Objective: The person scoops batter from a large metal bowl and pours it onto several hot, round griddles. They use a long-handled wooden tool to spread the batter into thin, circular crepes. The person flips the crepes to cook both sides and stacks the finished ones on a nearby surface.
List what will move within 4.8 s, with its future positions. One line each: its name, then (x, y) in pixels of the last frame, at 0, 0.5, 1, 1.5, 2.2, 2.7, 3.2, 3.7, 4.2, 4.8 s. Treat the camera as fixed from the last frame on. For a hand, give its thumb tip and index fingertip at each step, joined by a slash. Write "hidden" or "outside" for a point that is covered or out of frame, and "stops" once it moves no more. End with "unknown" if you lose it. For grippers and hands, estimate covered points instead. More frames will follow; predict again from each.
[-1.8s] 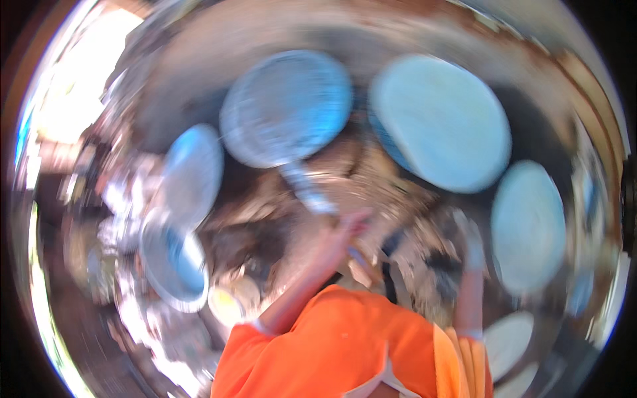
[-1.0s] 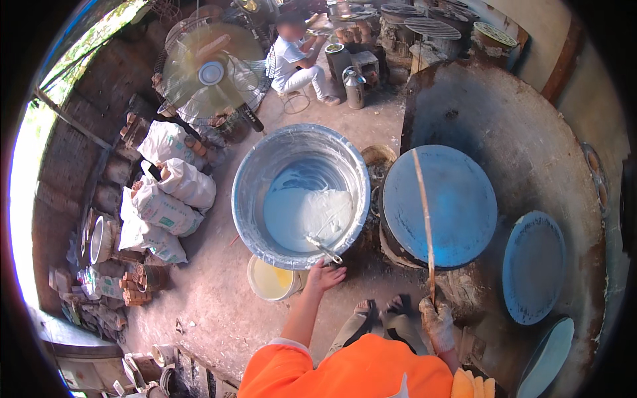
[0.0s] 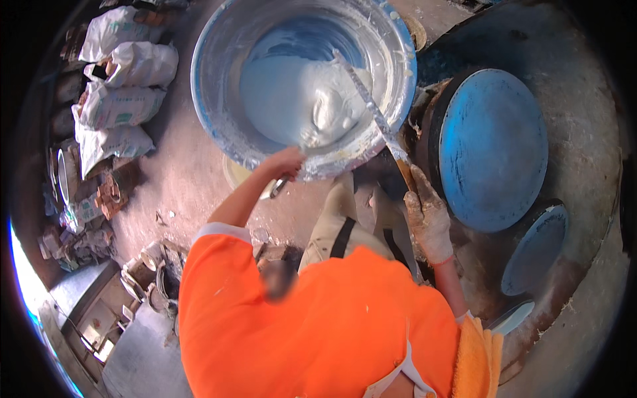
long wooden-handled batter spreader: (381, 124) (373, 144) outside (432, 149) (408, 148) (381, 136) (321, 102) (385, 126) (504, 218) (508, 209)
metal ladle: (304, 149) (328, 152) (54, 129) (246, 128) (249, 129) (236, 101) (257, 107) (284, 87) (515, 195) (506, 154)
left hand: (308, 159)/(304, 163) (319, 167)/(323, 172) (41, 199)/(70, 225) (242, 132)/(250, 143) (238, 136)/(247, 148) (224, 112)/(241, 124) (247, 114)/(261, 124) (279, 98)/(300, 113) (511, 203)/(502, 212) (492, 164)/(494, 152)
right hand: (410, 195)/(419, 168) (407, 205)/(395, 168) (461, 227)/(514, 196) (438, 214)/(423, 212) (417, 199)/(402, 186) (395, 200)/(383, 187) (353, 190)/(348, 166) (395, 213)/(399, 194) (463, 252)/(449, 253) (470, 236)/(481, 230)

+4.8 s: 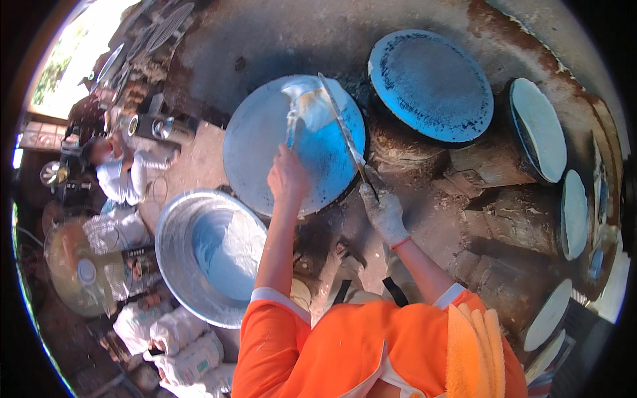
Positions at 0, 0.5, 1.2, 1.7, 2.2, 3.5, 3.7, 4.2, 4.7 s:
long wooden-handled batter spreader: (347, 137) (323, 130) (302, 128) (308, 123) (300, 116) (276, 160) (287, 186) (274, 216) (293, 210)
metal ladle: (291, 137) (222, 154) (221, 210) (221, 211) (232, 211) (266, 251) (281, 257) (193, 291) (233, 348)
left hand: (294, 157)/(286, 152) (235, 176)/(234, 179) (229, 227)/(239, 217) (228, 223)/(237, 217) (236, 225)/(247, 216) (287, 275)/(272, 270) (304, 285)/(288, 276) (210, 310)/(213, 293) (253, 359)/(249, 347)
right hand: (364, 190)/(367, 172) (335, 172)/(341, 152) (321, 160)/(326, 148) (337, 156)/(338, 144) (332, 142)/(336, 143) (317, 167)/(309, 158) (341, 184)/(331, 178) (296, 245)/(291, 253) (300, 242)/(299, 243)

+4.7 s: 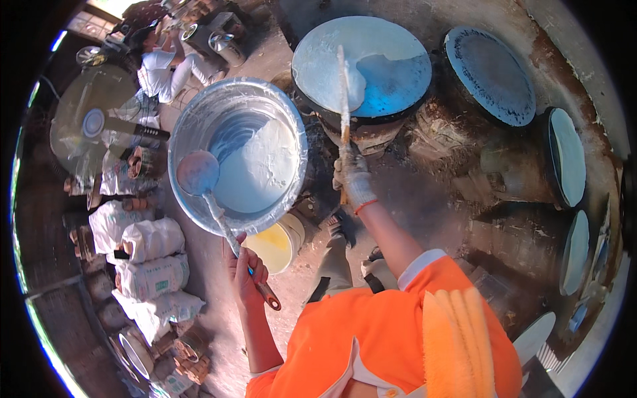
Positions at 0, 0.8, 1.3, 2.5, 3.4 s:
long wooden-handled batter spreader: (345, 119) (403, 113) (402, 117) (412, 98) (387, 105)
metal ladle: (225, 229) (272, 176) (297, 154) (364, 90) (352, 92)
left hand: (242, 249)/(243, 235) (285, 199)/(288, 189) (309, 179)/(313, 167) (372, 113)/(373, 103) (359, 101)/(357, 107)
right hand: (340, 151)/(337, 155) (415, 150)/(415, 166) (424, 160)/(427, 170) (433, 135)/(427, 139) (414, 156)/(411, 156)

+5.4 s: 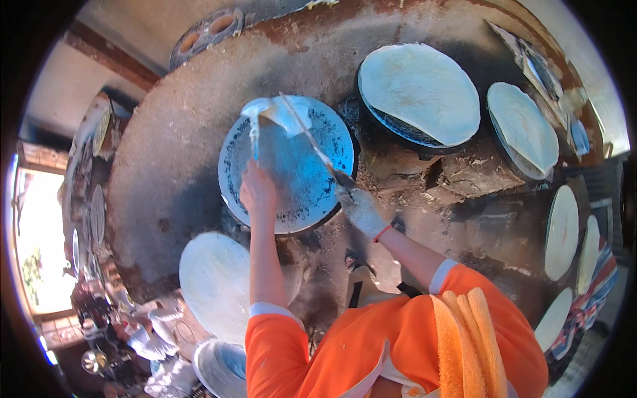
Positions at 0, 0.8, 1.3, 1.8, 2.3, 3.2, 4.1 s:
long wooden-handled batter spreader: (315, 145) (307, 129) (294, 144) (280, 160) (275, 170) (289, 235) (350, 203)
metal ladle: (255, 144) (225, 254) (223, 258) (222, 191) (257, 259) (240, 311) (287, 297)
left hand: (260, 171)/(255, 167) (230, 275)/(238, 258) (232, 279)/(238, 266) (233, 206)/(238, 204) (284, 287)/(263, 277) (264, 328)/(255, 315) (303, 311)/(301, 300)
right hand: (343, 187)/(338, 172) (332, 156)/(333, 152) (320, 163)/(313, 154) (324, 175)/(315, 169) (311, 182)/(313, 180) (309, 276)/(307, 274) (394, 234)/(386, 235)

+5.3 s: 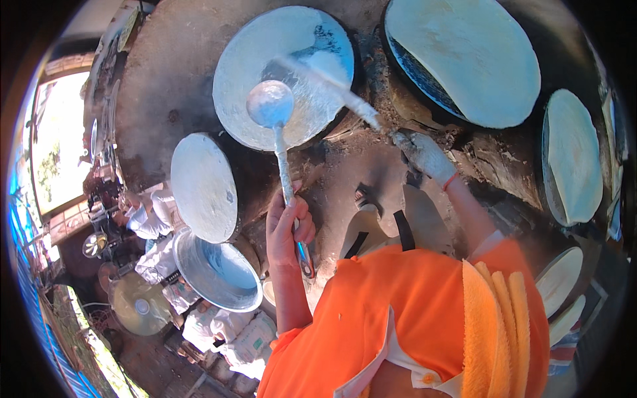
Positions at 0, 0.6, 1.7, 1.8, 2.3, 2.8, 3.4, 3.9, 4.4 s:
long wooden-handled batter spreader: (353, 102) (350, 90) (323, 110) (335, 100) (343, 136) (286, 134) (292, 178) (290, 212) (280, 198)
metal ladle: (285, 174) (251, 146) (248, 198) (245, 190) (229, 160) (253, 165) (223, 259) (246, 238) (195, 272)
left hand: (293, 200)/(298, 185) (253, 167)/(262, 154) (255, 216)/(261, 204) (252, 206)/(259, 196) (239, 167)/(240, 172) (255, 172)/(265, 171) (233, 261)/(234, 259) (261, 248)/(258, 247) (198, 279)/(200, 270)
right hand: (396, 138)/(394, 141) (374, 132)/(375, 116) (365, 154)/(361, 137) (360, 135)/(357, 121) (372, 161)/(357, 157) (325, 174)/(316, 173) (346, 216)/(337, 200) (335, 252)/(329, 234) (331, 227)/(324, 212)

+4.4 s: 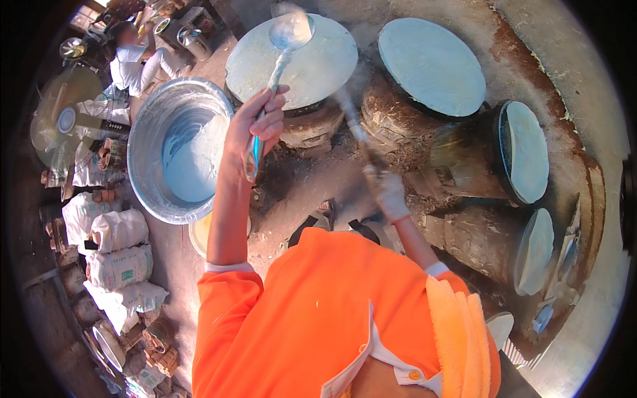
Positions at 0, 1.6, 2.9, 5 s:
long wooden-handled batter spreader: (355, 127) (492, 117) (538, 234) (492, 363)
metal ladle: (273, 85) (499, 113) (542, 240) (490, 368)
thin round crepe: (527, 151) (544, 179) (492, 346) outside
left hand: (260, 95)/(281, 89) (494, 122)/(493, 122) (535, 239)/(533, 238) (491, 363)/(489, 362)
right hand: (379, 183)/(380, 167) (565, 228)/(562, 227) (465, 375)/(463, 375) outside

